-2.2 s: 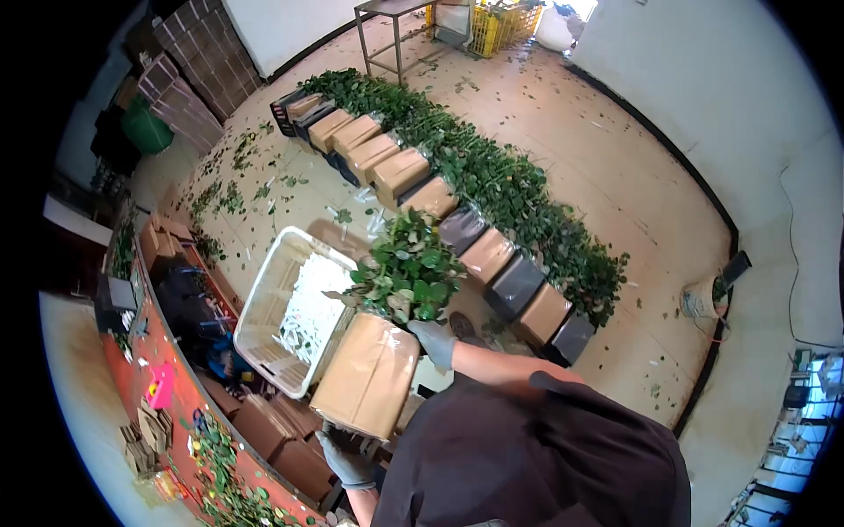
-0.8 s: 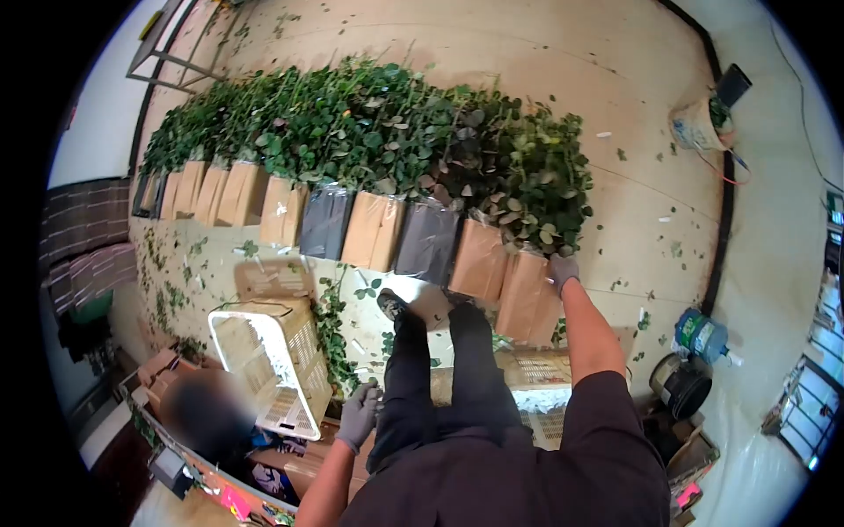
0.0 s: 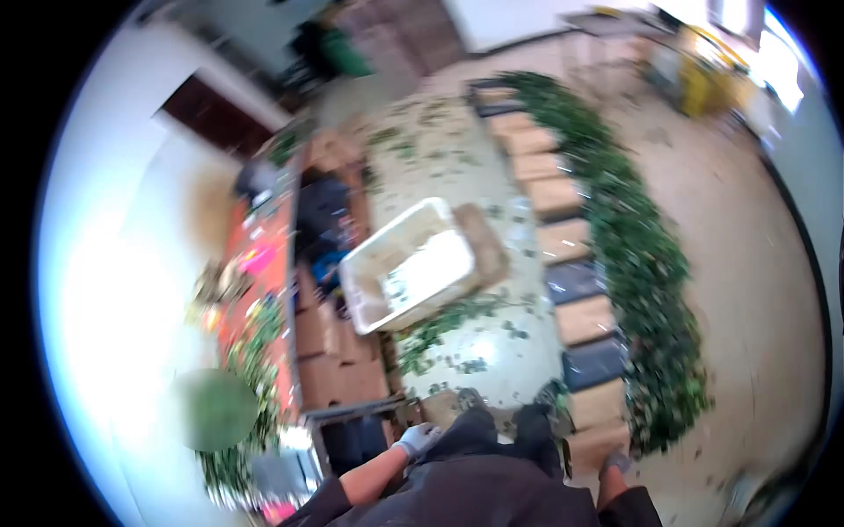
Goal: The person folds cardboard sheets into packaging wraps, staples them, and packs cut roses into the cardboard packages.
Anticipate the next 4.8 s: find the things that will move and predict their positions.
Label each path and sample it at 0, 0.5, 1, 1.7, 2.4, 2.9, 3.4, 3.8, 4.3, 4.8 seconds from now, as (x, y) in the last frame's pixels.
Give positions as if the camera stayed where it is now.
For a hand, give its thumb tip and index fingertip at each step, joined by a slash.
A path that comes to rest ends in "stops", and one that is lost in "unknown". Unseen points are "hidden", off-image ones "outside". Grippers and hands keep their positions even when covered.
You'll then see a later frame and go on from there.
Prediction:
left hand: (440, 429)/(438, 434) (416, 476)/(423, 478) (356, 480)/(364, 474) (238, 494)/(242, 492) (265, 451)/(250, 441) (217, 451)/(215, 448) (234, 445)/(226, 437) (236, 433)/(232, 426) (217, 417)/(216, 416) (234, 455)/(226, 448)
right hand: (608, 454)/(622, 450) (464, 393)/(465, 396) (429, 399)/(435, 397) (277, 419)/(269, 408) (281, 417)/(272, 403) stops

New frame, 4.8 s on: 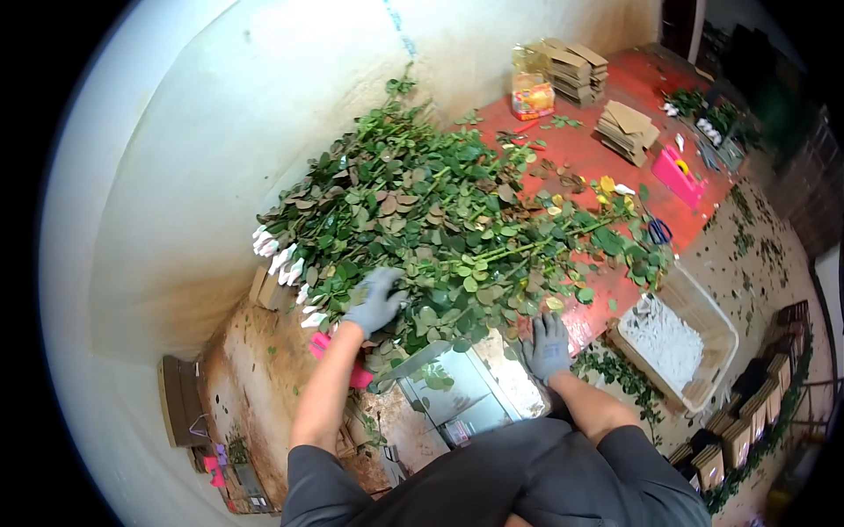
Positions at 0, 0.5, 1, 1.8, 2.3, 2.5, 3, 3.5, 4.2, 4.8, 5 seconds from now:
small bunch of cut roses: hidden (448, 275) (445, 221) (449, 252) (443, 287) (443, 287) hidden hidden hidden hidden hidden
bunch of leafy cut roses: hidden hidden hidden hidden hidden (319, 179) (339, 170) (337, 167) (349, 214) (418, 216) (452, 260)
left hand: (403, 297)/(400, 272) (397, 299)/(396, 279) (419, 263)/(415, 244) (411, 305)/(399, 283) (372, 263)/(364, 241) (317, 221)/(298, 190) (316, 222)/(303, 195) (298, 215)/(294, 202) (365, 313)/(354, 283) (380, 287)/(380, 271) (397, 312)/(407, 291)

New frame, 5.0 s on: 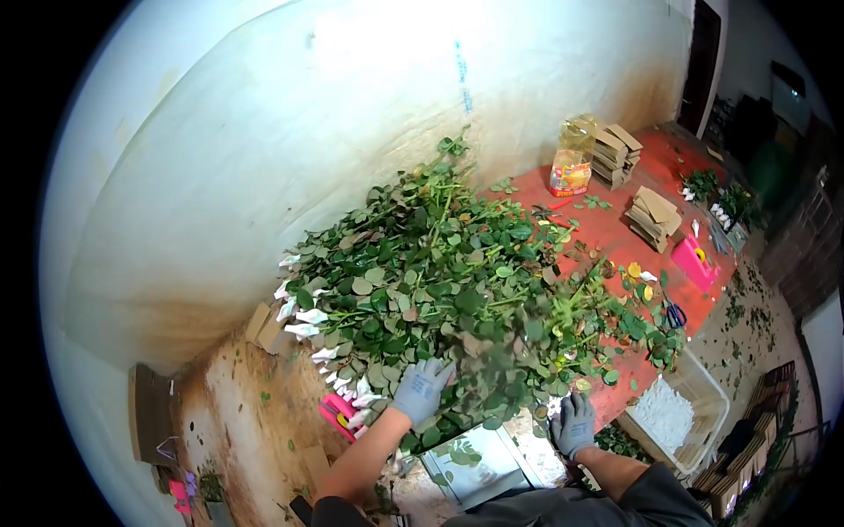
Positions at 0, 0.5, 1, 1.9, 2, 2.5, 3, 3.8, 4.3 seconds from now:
bunch of leafy cut roses: (409, 303) (429, 296) (443, 294) (475, 327) (454, 317) hidden hidden hidden hidden
bunch of leafy cut roses: hidden hidden hidden hidden (376, 246) (422, 220) (415, 247) (438, 271) (409, 250)
left hand: (438, 390)/(452, 369) (412, 338)/(390, 289) (394, 369)/(399, 341) (424, 391)/(439, 366) (396, 364)/(404, 337) (367, 272)/(362, 249) (357, 300)/(350, 276) (395, 323)/(395, 295) (360, 293)/(352, 293)

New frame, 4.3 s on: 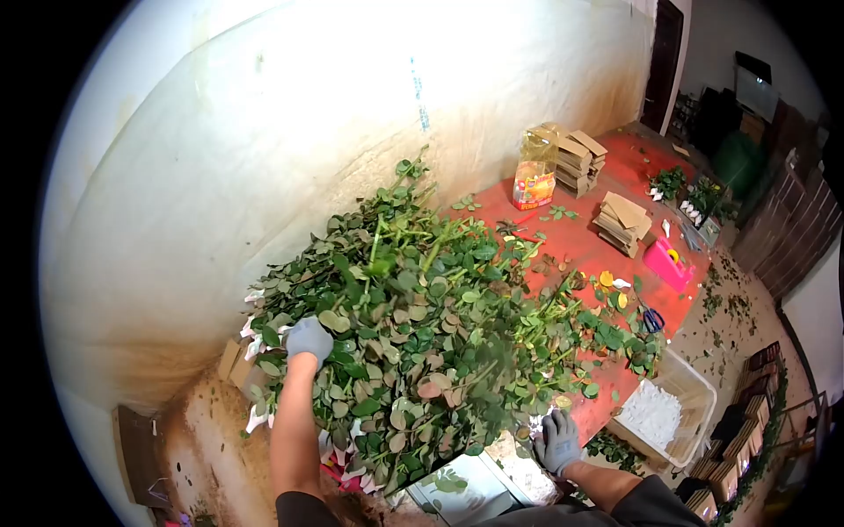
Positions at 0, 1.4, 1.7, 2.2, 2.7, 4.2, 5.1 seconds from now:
left hand: (324, 330)/(317, 330) (397, 388)/(398, 357) (415, 344)/(407, 305) (461, 424)/(483, 399) (431, 380)/(451, 359) (460, 429)/(465, 409) (451, 398)/(458, 377)

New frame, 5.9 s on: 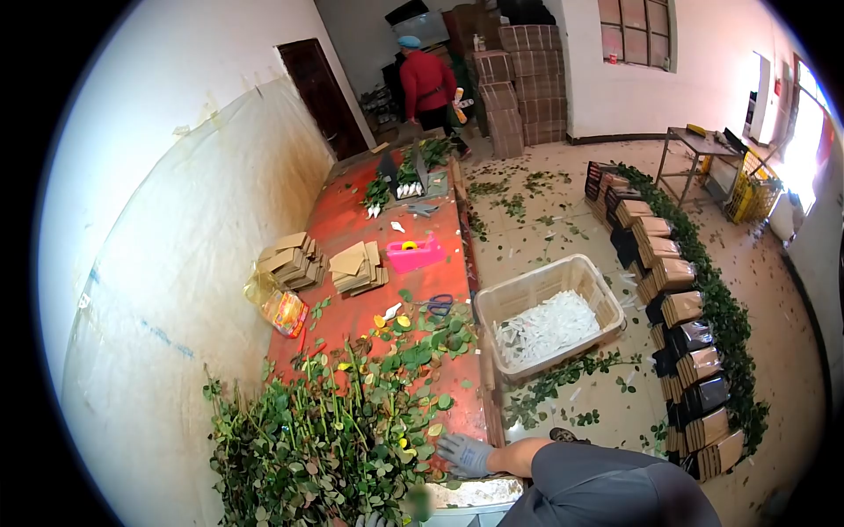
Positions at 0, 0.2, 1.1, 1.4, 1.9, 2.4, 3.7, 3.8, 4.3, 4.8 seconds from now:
long corrugated cardboard sheet: hidden hidden hidden hidden hidden hidden (544, 433) (565, 462) outside outside
left hand: outside/(390, 523) outside outside outside (611, 504)/(600, 504) (607, 500)/(602, 498) (577, 483)/(562, 479) (579, 496)/(566, 491) outside outside
right hand: (450, 468)/(439, 449) (450, 468)/(439, 448) (449, 467)/(438, 448) (453, 469)/(439, 449) (535, 445)/(525, 444) (483, 436)/(478, 437) (575, 440)/(533, 387) (571, 450)/(505, 439) (366, 461)/(352, 463) outside

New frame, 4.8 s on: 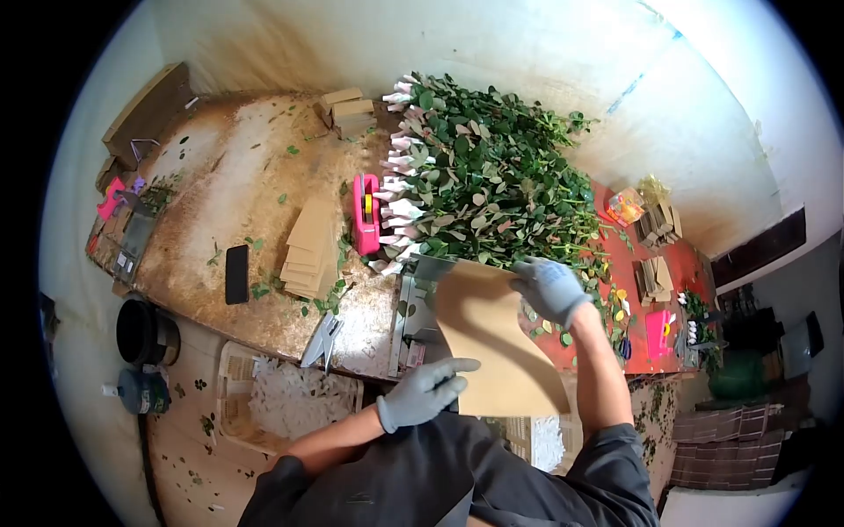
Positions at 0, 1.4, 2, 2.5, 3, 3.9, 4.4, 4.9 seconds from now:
long corrugated cardboard sheet: (494, 336) (438, 302) (446, 297) (450, 299) (454, 315) (446, 297) stops
small cardboard piece: (313, 235) (313, 235) (313, 235) (313, 235) (313, 235) (313, 235) (314, 224) (415, 319)
left hand: (463, 386)/(473, 369) (386, 333)/(391, 325) (445, 313)/(452, 308) (458, 356)/(460, 338) (477, 285)/(471, 275) (416, 315)/(406, 304) (329, 241)/(300, 219) (411, 324)/(414, 322)
right hand: (514, 283)/(520, 280) (424, 333)/(417, 304) (421, 340)/(413, 314) (422, 337)/(411, 313) (424, 340)/(412, 314) (426, 336)/(415, 310) (425, 335)/(416, 309) (428, 334)/(421, 302)

